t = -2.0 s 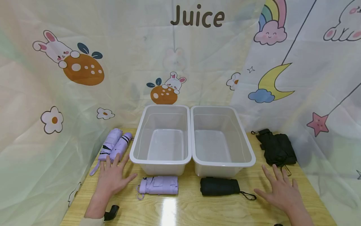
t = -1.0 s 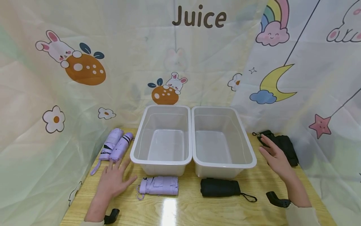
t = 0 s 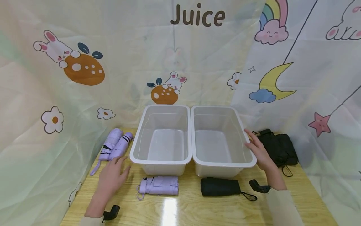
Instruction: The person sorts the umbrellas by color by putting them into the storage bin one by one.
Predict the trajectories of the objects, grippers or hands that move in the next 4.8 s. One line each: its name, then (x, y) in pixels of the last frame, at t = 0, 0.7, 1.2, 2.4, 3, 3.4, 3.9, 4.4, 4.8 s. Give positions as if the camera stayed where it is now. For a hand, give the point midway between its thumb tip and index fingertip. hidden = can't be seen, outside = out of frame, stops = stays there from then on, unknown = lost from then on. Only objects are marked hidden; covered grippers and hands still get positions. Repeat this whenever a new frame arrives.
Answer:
lilac folded umbrella with black stripes: (121, 147) (121, 147) (123, 145) (123, 143) (115, 127) (131, 115) (157, 112) (167, 117) (170, 122)
left hand: (128, 163) (122, 146) (122, 145) (123, 141) (118, 124) (134, 114) (160, 113) (172, 118) (174, 123)

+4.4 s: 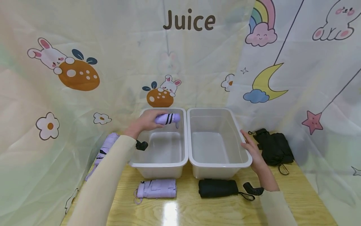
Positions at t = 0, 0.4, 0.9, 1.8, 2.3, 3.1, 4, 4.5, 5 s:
lilac folded umbrella with black stripes: (163, 119) (165, 124) (167, 126) (167, 129) (165, 133) (161, 133) stops
lilac folded umbrella with black marking: (106, 148) (106, 148) (106, 148) (106, 148) (106, 148) (106, 148) (107, 146) (109, 145) (110, 141)
left hand: (167, 121) (170, 125) (171, 128) (170, 132) (167, 134) (135, 112) (110, 142) (111, 143) (113, 140)

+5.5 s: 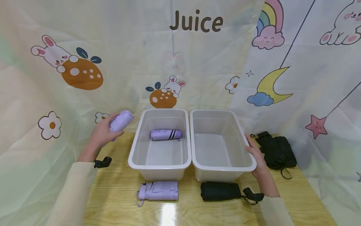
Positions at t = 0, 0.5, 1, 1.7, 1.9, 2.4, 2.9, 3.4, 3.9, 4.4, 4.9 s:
lilac folded umbrella with black marking: (118, 124) (144, 123) (162, 131) (167, 134) (169, 134) (170, 137) (171, 140) (167, 143) stops
lilac folded umbrella with wrist loop: (159, 191) (159, 191) (159, 191) (159, 191) (159, 191) (159, 191) (159, 191) (159, 191) (159, 191) (159, 191) (167, 191)
left hand: (122, 122) (147, 124) (165, 131) (171, 134) (172, 135) (173, 139) (173, 140) (174, 137) (183, 136) (187, 189) (176, 195)

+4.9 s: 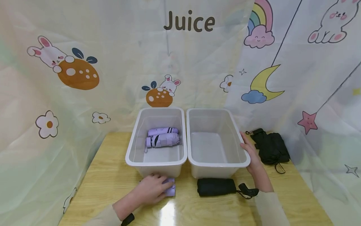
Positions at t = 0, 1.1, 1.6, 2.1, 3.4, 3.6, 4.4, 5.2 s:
lilac folded umbrella with wrist loop: (164, 188) (162, 195) (159, 182) (153, 133) (162, 127) (164, 128) (167, 130) (164, 131)
left hand: (172, 192) (172, 196) (171, 181) (163, 135) (170, 127) (170, 128) (173, 132) (166, 120)

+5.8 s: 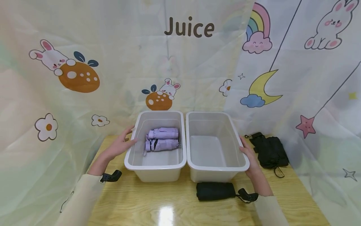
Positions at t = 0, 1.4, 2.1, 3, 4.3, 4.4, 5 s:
black folded umbrella: (263, 150) (263, 150) (261, 148) (261, 148) (256, 121) (254, 120) (243, 118)
right hand: (241, 141) (261, 136) (260, 145) (263, 147) (253, 118) (251, 118) (237, 115)

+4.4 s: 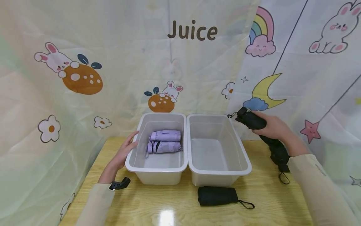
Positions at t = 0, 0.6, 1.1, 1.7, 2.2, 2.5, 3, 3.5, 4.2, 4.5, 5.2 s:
black folded umbrella: (257, 124) (245, 121) (229, 122) (217, 124) (210, 128) (208, 131) (206, 132) (206, 135) (205, 141) (205, 142) (208, 142)
right hand: (254, 121) (240, 119) (224, 120) (213, 123) (207, 127) (206, 130) (204, 132) (204, 135) (205, 140) (205, 141) (210, 126)

